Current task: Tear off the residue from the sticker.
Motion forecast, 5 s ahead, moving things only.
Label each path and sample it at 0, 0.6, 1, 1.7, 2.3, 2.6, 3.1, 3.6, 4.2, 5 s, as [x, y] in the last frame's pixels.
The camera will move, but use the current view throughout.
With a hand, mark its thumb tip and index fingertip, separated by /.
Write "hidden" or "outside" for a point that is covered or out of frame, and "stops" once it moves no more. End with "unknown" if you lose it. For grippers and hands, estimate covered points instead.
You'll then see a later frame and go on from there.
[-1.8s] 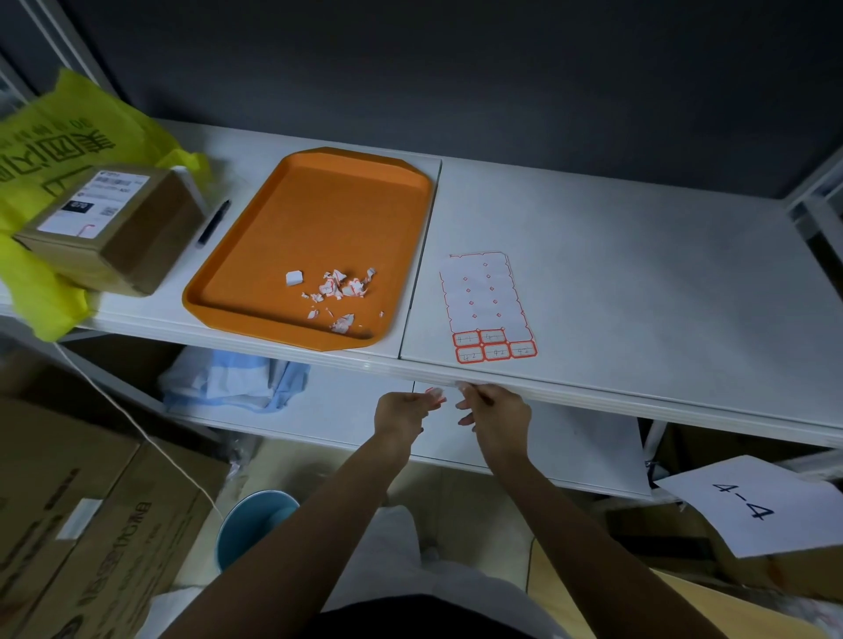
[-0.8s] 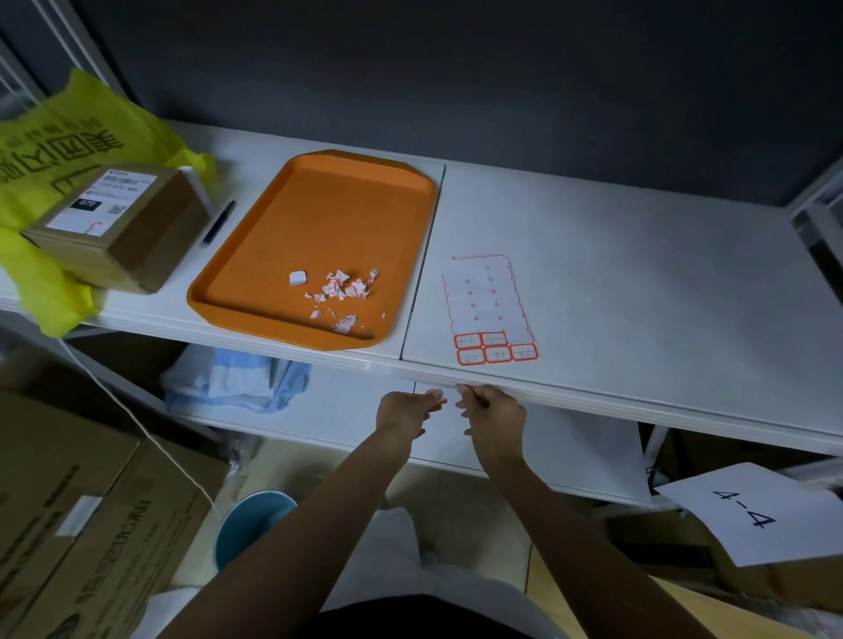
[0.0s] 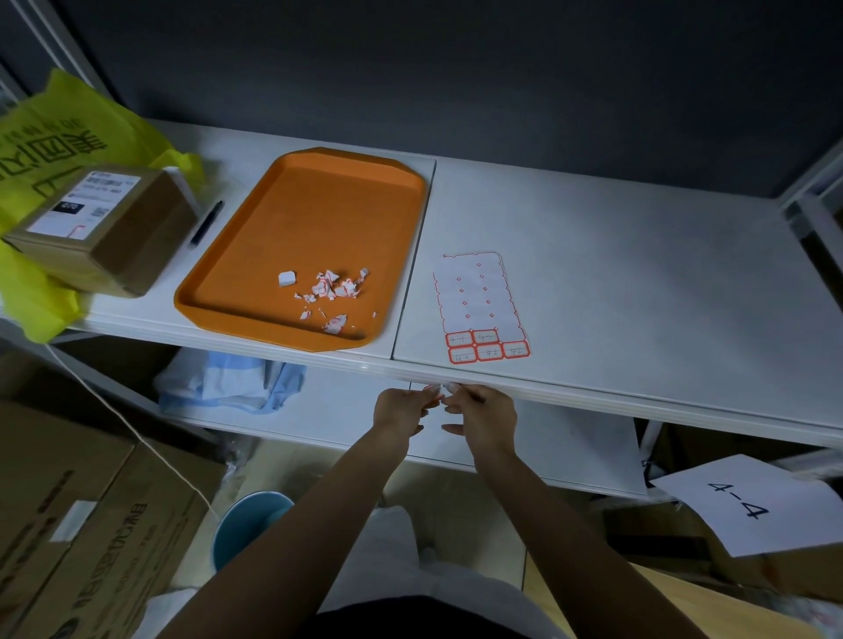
right hand: [450, 383]/[459, 378] [451, 383]/[458, 381] [453, 385]/[451, 386] [450, 388]/[448, 386] [451, 376]/[457, 380] [453, 383]/[450, 387] [454, 386]/[452, 387] [466, 395]/[459, 401] [441, 400]/[446, 403] [457, 392]/[465, 386]

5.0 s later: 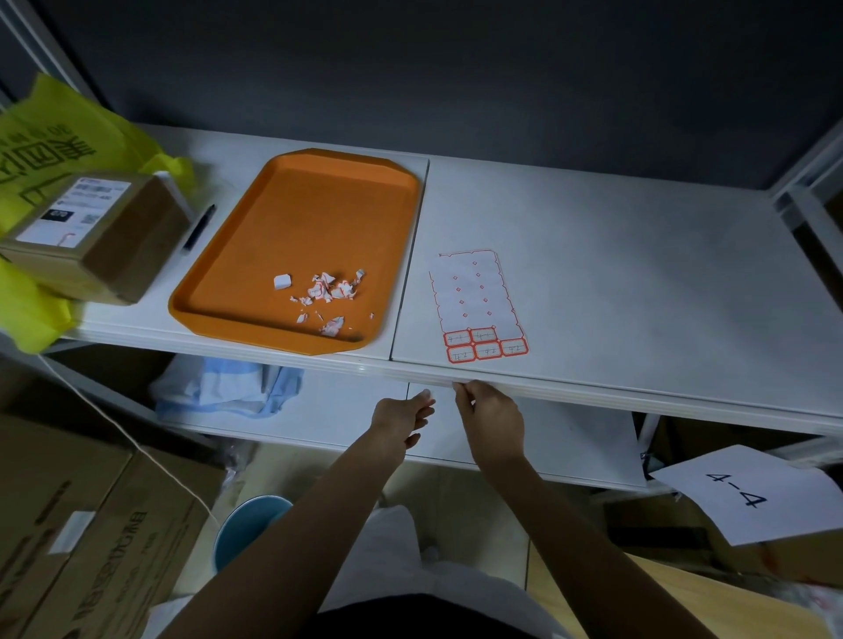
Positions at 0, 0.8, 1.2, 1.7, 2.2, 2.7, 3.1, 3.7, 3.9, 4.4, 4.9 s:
white and red sticker residue: [427, 394] [427, 392] [435, 390] [437, 390] [435, 393] [432, 394] [432, 394] [442, 393] [439, 392] [444, 395] [428, 401]
right hand: [457, 391]/[464, 384] [460, 389]/[456, 389] [459, 388]/[456, 388] [451, 386]/[454, 383] [453, 386]/[452, 385] [454, 391]/[451, 387] [456, 389]/[452, 387] [453, 391]/[453, 389] [456, 385]/[462, 386] [450, 399]/[449, 399] [459, 400]/[458, 400]

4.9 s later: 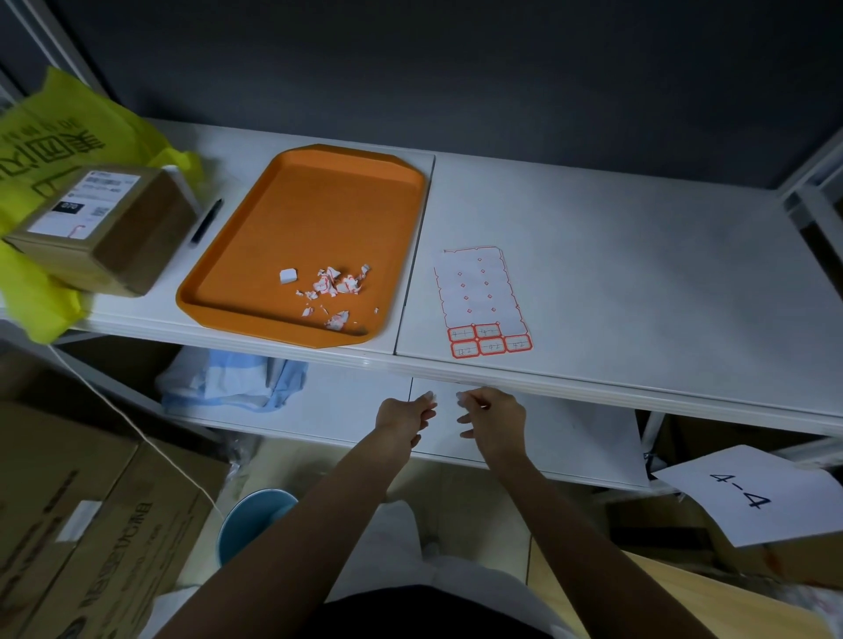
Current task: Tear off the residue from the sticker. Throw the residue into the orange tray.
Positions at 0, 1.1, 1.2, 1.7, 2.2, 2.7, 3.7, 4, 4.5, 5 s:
white and red sticker residue: [431, 397] [427, 392] [426, 390] [413, 390] [405, 387] [433, 390] [385, 301] [361, 268] [333, 269] [326, 274]
left hand: [431, 394]/[433, 407] [427, 390]/[429, 403] [424, 389]/[427, 401] [412, 387]/[415, 399] [404, 385]/[408, 397] [431, 385]/[431, 398] [382, 289]/[378, 303] [321, 267]/[324, 283] [327, 254]/[331, 269] [326, 260]/[328, 273]
right hand: [462, 396]/[461, 396] [459, 392]/[465, 378] [457, 393]/[464, 382] [457, 391]/[463, 392] [460, 393]/[464, 398] [454, 399]/[453, 397] [392, 304]/[394, 304] [366, 267]/[370, 266] [331, 270]/[339, 261] [331, 265]/[332, 266]

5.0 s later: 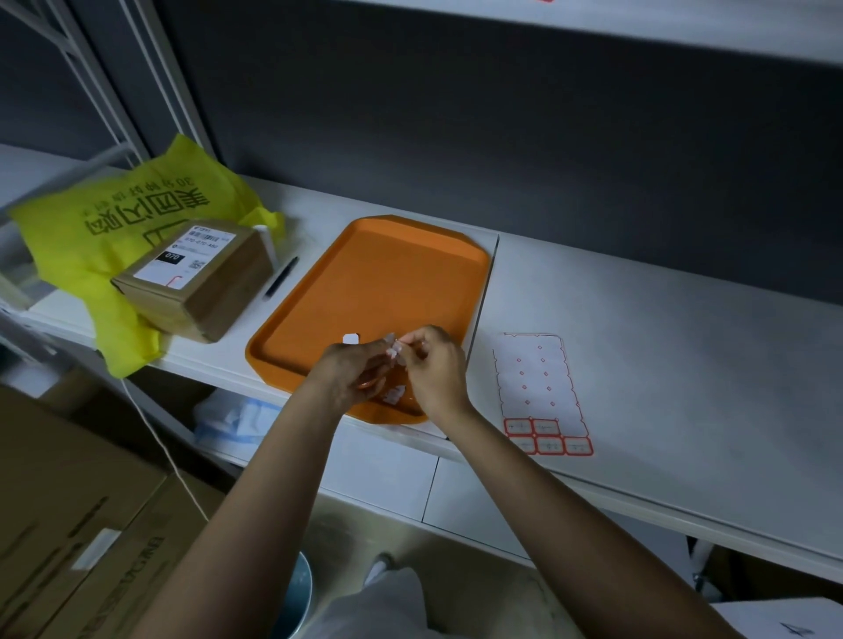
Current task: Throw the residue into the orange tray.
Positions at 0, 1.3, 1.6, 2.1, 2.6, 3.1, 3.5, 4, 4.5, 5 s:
white and red sticker residue: [394, 349] [388, 341] [397, 338] [400, 338] [391, 345] [400, 349] [402, 350] [403, 346] [411, 335] [401, 354]
left hand: [397, 337]/[396, 348] [394, 336]/[379, 346] [401, 329]/[391, 339] [401, 331]/[398, 346] [386, 338]/[377, 342] [405, 354]/[387, 349] [416, 363]/[385, 355] [395, 348]/[379, 351] [392, 339]/[381, 352] [371, 341]/[363, 354]
right hand: [399, 341]/[401, 343] [419, 334]/[410, 337] [398, 345]/[397, 338] [406, 337]/[404, 338] [401, 343]/[400, 350] [394, 347]/[394, 357] [398, 351]/[398, 361] [401, 342]/[396, 349] [412, 334]/[408, 341] [402, 350]/[398, 360]

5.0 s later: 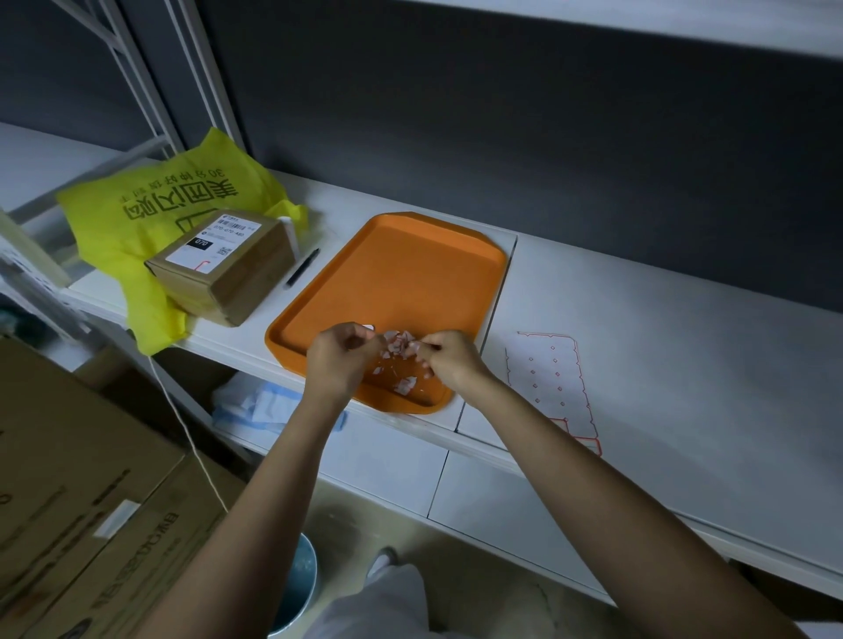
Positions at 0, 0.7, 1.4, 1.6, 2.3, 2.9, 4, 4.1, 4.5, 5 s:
white and red sticker residue: [414, 347] [395, 338] [388, 344] [388, 343] [428, 330] [428, 328] [409, 334] [415, 339] [440, 351] [426, 358]
left hand: [385, 331]/[376, 344] [380, 337]/[372, 352] [376, 340]/[375, 358] [378, 334]/[392, 344] [423, 326]/[419, 331] [412, 315]/[411, 327] [409, 327]/[400, 328] [411, 333]/[405, 332] [416, 328]/[418, 328] [418, 332]/[423, 338]
right hand: [415, 343]/[411, 353] [420, 346]/[402, 334] [401, 332]/[394, 342] [401, 335]/[394, 343] [427, 333]/[420, 347] [420, 328]/[419, 345] [417, 348]/[419, 349] [431, 355]/[423, 354] [441, 356]/[438, 354] [467, 364]/[450, 352]

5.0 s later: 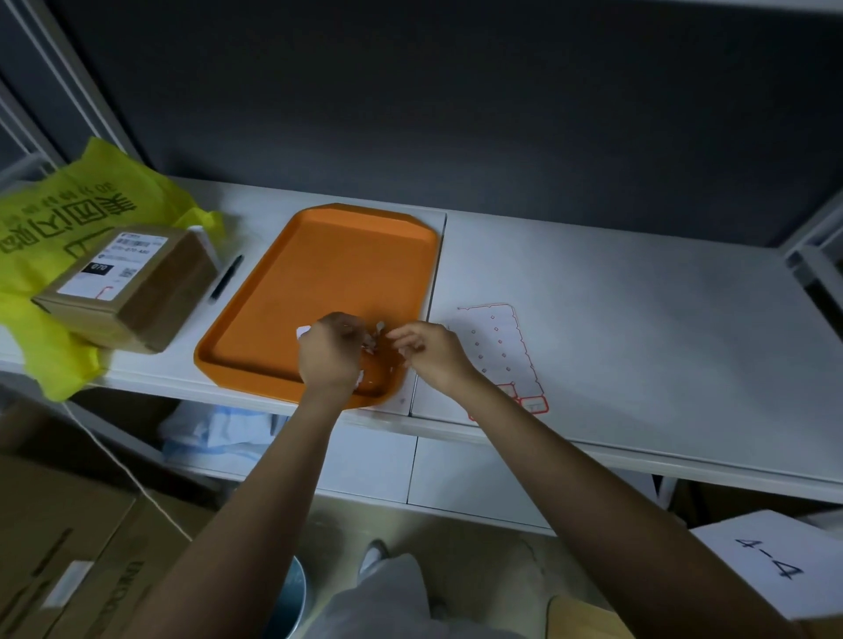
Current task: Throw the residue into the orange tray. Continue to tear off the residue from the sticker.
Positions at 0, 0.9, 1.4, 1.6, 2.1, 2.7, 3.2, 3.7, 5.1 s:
left hand: [356, 325]/[362, 330] [418, 403]/[413, 391] [401, 404]/[393, 402] [400, 400]/[391, 399] [355, 342]/[348, 343] [330, 346]/[337, 342] [346, 358]/[352, 343] [461, 417]/[451, 409] [458, 439]/[438, 426]
right hand: [411, 348]/[393, 339] [499, 408]/[484, 401] [475, 405]/[457, 401] [477, 406]/[459, 403] [514, 432]/[513, 422] [513, 464]/[550, 437] [459, 441]/[502, 393] [470, 435]/[490, 395] [479, 435]/[498, 397]

